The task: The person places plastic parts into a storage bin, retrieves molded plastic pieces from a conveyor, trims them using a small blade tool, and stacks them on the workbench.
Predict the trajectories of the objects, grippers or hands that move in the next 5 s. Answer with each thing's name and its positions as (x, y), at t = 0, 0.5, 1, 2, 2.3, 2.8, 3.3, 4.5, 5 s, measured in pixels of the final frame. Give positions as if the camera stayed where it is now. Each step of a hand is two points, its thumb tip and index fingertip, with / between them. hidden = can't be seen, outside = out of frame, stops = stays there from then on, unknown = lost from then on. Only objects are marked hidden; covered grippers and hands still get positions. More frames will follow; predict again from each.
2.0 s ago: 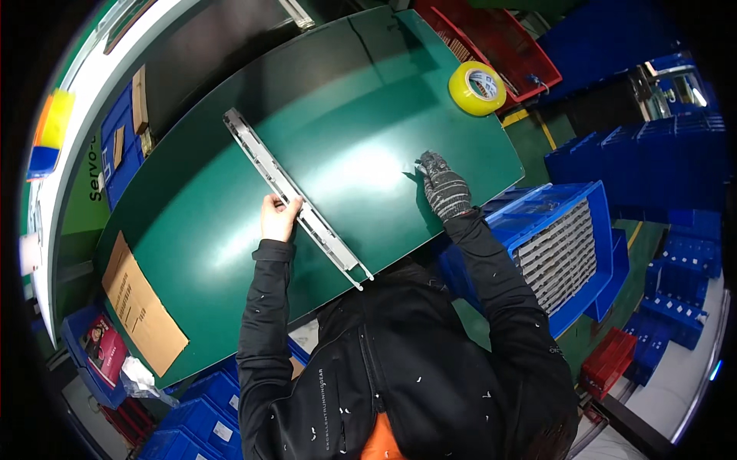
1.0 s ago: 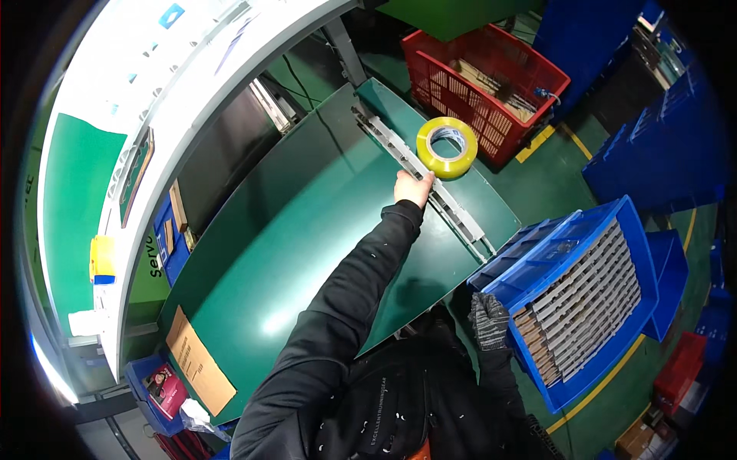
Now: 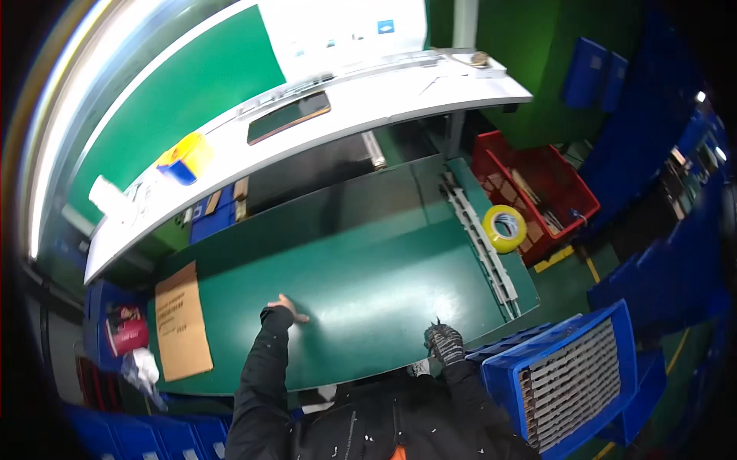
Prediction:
small blade tool: (438, 322) (434, 307) (447, 310) (460, 313) (463, 309) (448, 318) (438, 331) (438, 297) (447, 292)
left hand: (306, 322)/(274, 294) (300, 310)/(268, 278) (304, 317)/(292, 293) (372, 316)/(361, 269) (361, 319)/(350, 271) (298, 332)/(285, 299) (295, 336)/(275, 317) (269, 186)/(260, 185) (269, 168)/(267, 158)
right hand: (431, 329)/(429, 331) (428, 313)/(424, 318) (440, 315)/(435, 325) (449, 317)/(444, 327) (453, 312)/(446, 322) (434, 325)/(431, 329) (427, 334)/(426, 340) (436, 299)/(432, 305) (442, 292)/(442, 302)

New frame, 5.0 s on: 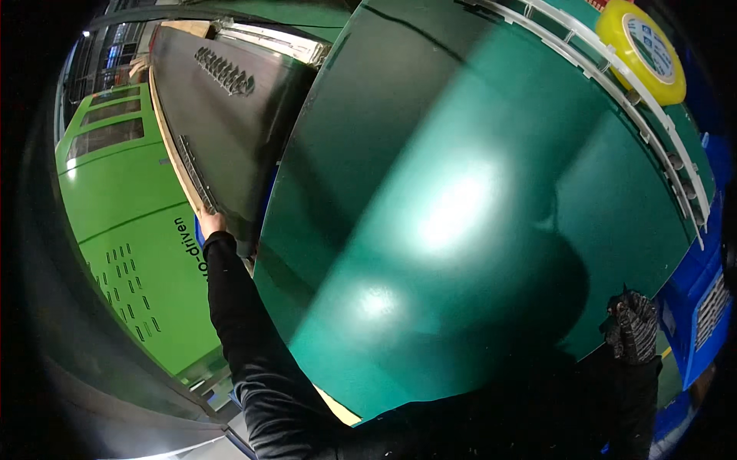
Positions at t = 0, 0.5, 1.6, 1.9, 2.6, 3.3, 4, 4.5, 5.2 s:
gray finned plastic rail: (197, 174) (195, 183) (255, 193) (375, 367) (406, 377) (457, 443) (457, 449) (457, 447) (477, 447)
gray finned plastic rail: (225, 71) (225, 71) (233, 204) outside stops
small blade tool: (625, 290) (624, 285) (627, 325) (602, 356) outside outside outside outside hidden
left hand: (214, 214)/(202, 203) (207, 220)/(194, 213) (299, 283)/(297, 276) (447, 446)/(443, 434) (419, 441)/(413, 436) outside outside outside outside
right hand: (619, 303)/(617, 312) (618, 297)/(617, 306) (621, 336)/(616, 343) (593, 366)/(592, 367) outside outside outside outside outside

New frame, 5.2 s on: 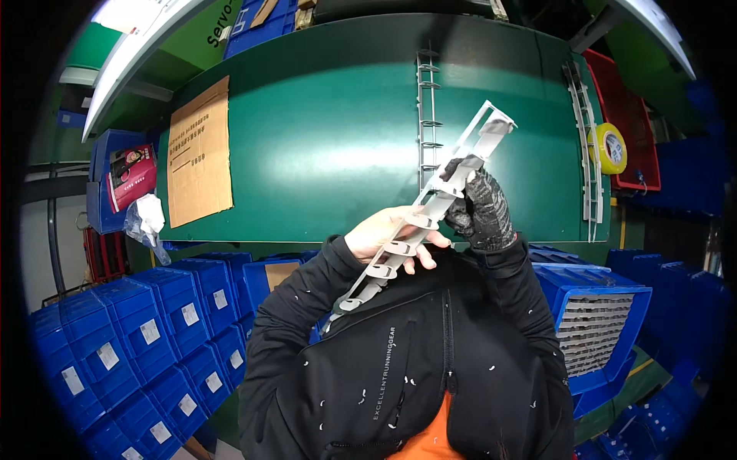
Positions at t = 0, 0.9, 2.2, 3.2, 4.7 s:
gray finned plastic rail: (417, 216) (458, 204) (426, 173) (431, 127) (388, 123)
small blade tool: hidden (472, 179) (439, 178) (414, 193) (383, 197)
left hand: (419, 208)/(440, 222) (401, 235)/(423, 222) (413, 220)/(408, 212) (391, 193)/(402, 199) (348, 166)/(377, 170)
right hand: (473, 175)/(447, 174) (482, 190)/(472, 185) (437, 199)/(438, 189) (424, 205)/(422, 199) (394, 201)/(397, 199)

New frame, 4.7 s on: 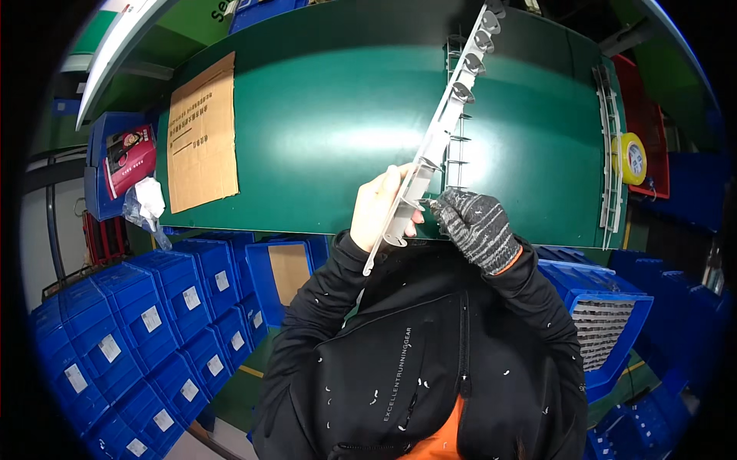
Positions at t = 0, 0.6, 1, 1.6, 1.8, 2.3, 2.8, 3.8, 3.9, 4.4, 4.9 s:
gray finned plastic rail: (443, 121) (409, 121) (422, 127) stops
gray finned plastic rail: (457, 140) (461, 131) (391, 143) (394, 243) (409, 256) (404, 278) (402, 280) (415, 277) (414, 278) (347, 257) (332, 160)
small blade tool: (427, 202) (448, 163) (443, 239) (464, 208) (453, 216) (458, 220) (488, 210) (498, 204) (494, 205) (523, 202) (548, 200)
left hand: (391, 165)/(418, 169) (397, 180)/(406, 166) (320, 75)/(332, 66) (429, 169)/(427, 177) (449, 191)/(449, 197) (456, 201)/(456, 213) (450, 204)/(449, 212) (460, 202)/(455, 208) (457, 203)/(453, 209) (356, 155)/(360, 167) (103, 253)/(149, 269)
right hand: (440, 209)/(442, 205) (453, 176)/(465, 167) (459, 246)/(458, 227) (476, 228)/(472, 221) (465, 237)/(466, 226) (468, 242)/(469, 234) (465, 232)/(467, 232) (467, 219)/(465, 219) (464, 221)/(463, 222) (511, 230)/(503, 222) (528, 210)/(515, 195)

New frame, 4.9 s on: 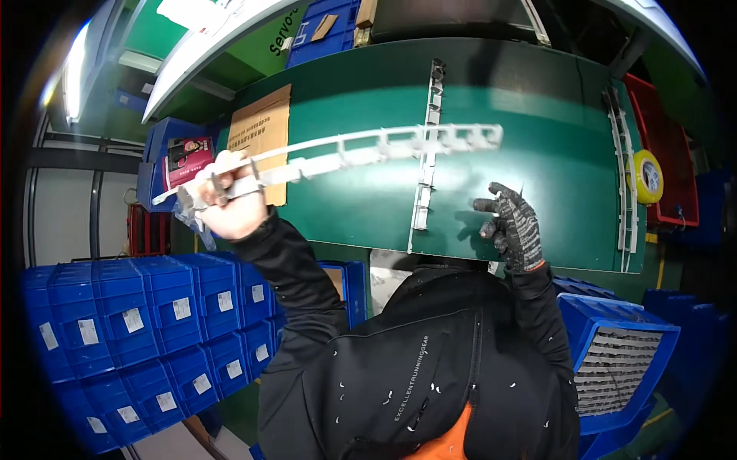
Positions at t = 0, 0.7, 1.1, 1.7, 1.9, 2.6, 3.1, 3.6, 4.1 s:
gray finned plastic rail: (340, 155) (431, 208) (418, 205) (414, 206) (414, 206) (413, 204) (420, 197) (435, 192) (447, 199)
small blade tool: (522, 191) (476, 195) (448, 198) (469, 187) (445, 201) (437, 202) (470, 185) (463, 176) (494, 162)
left hand: (184, 185)/(211, 204) (432, 183)/(453, 209) (420, 172)/(445, 195) (416, 176)/(440, 192) (415, 175)/(437, 190) (414, 174)/(433, 187) (424, 173)/(426, 192) (439, 181)/(426, 192) (446, 187)/(451, 198)
right hand: (501, 198)/(494, 191) (464, 164)/(462, 160) (456, 204)/(461, 200) (475, 199)/(479, 198) (453, 212)/(458, 208) (445, 212)/(450, 208) (483, 195)/(475, 197) (470, 192)/(468, 192) (483, 173)/(478, 172)

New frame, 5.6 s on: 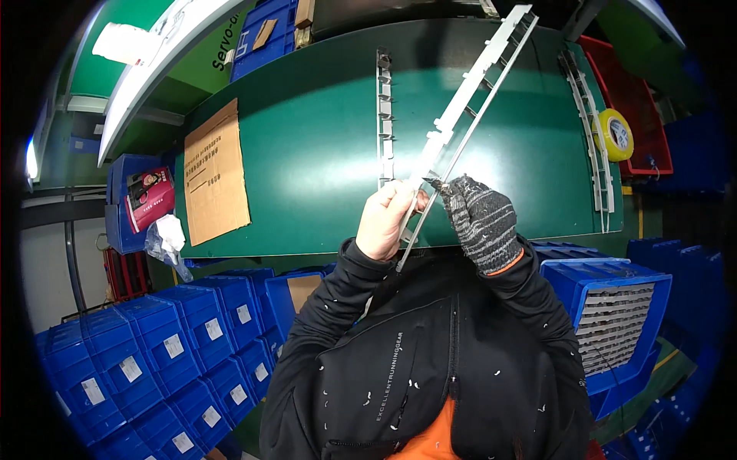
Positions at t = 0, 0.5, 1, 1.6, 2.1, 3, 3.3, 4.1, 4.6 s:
gray finned plastic rail: (386, 133) (386, 133) (386, 133) (289, 140) (280, 121) (420, 177) (428, 180) (428, 162) (387, 134)
gray finned plastic rail: (458, 124) (462, 113) (456, 148) (388, 166) (391, 121) (449, 176) (456, 179) (469, 166) (431, 214)
small blade tool: (435, 184) (458, 179) (472, 175) hidden hidden (472, 191) (476, 192) (492, 184) hidden
left hand: (408, 189)/(417, 201) (418, 192)/(415, 196) (432, 213)/(421, 185) (331, 205)/(315, 194) (318, 213)/(314, 198) (410, 204)/(419, 197) (418, 208)/(427, 202) (421, 200)/(425, 191) (381, 186)/(394, 171)
right hand: (449, 199)/(451, 192) (453, 218)/(445, 239) (464, 188)/(472, 177) (415, 208)/(417, 198) (430, 188)/(430, 173) (459, 211)/(455, 206) (464, 215)/(460, 209) (481, 203)/(477, 197) (508, 267)/(500, 259)

